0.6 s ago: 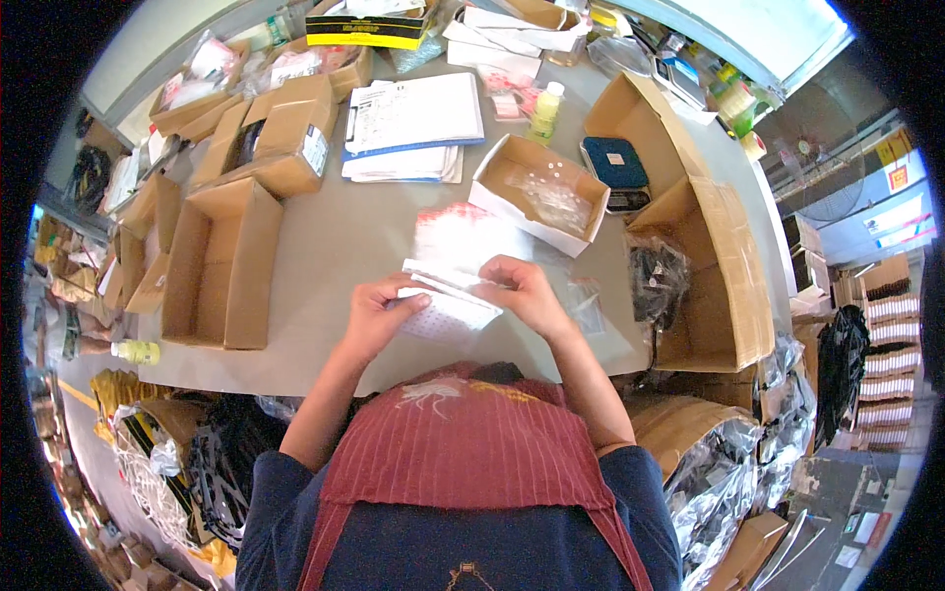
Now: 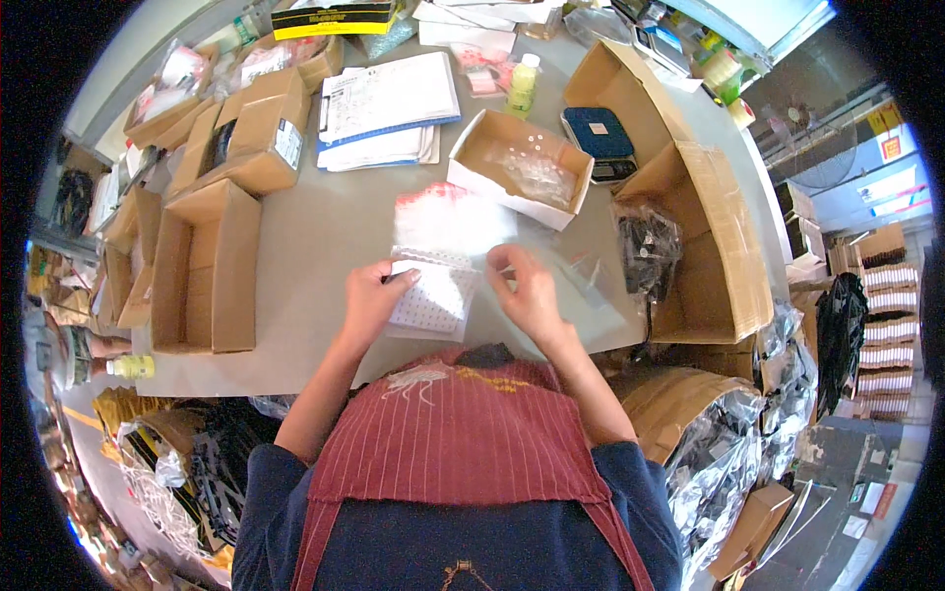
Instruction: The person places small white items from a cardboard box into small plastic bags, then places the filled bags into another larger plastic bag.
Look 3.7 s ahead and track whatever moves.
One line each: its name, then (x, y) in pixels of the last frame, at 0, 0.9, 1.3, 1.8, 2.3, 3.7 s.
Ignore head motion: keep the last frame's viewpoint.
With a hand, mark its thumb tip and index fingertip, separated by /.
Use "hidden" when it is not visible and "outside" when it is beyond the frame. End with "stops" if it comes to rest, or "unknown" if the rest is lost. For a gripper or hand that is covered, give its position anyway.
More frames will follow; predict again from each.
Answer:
stack of white dotted sheets: (433, 300) (438, 310) (446, 308) (402, 279) (380, 283) (392, 286)
small clear plastic bag: (582, 281) (582, 281) (582, 281) (550, 267) (533, 261) (559, 284)
left hand: (413, 276)/(413, 271) (432, 281)/(434, 279) (434, 279)/(437, 277) (381, 264)/(383, 264) (353, 275)/(356, 279) (359, 271)/(362, 266)
right hand: (492, 271)/(495, 260) (493, 307)/(481, 293) (530, 295)/(513, 282) (611, 292)/(613, 285) (540, 290)/(554, 268) (592, 269)/(597, 262)

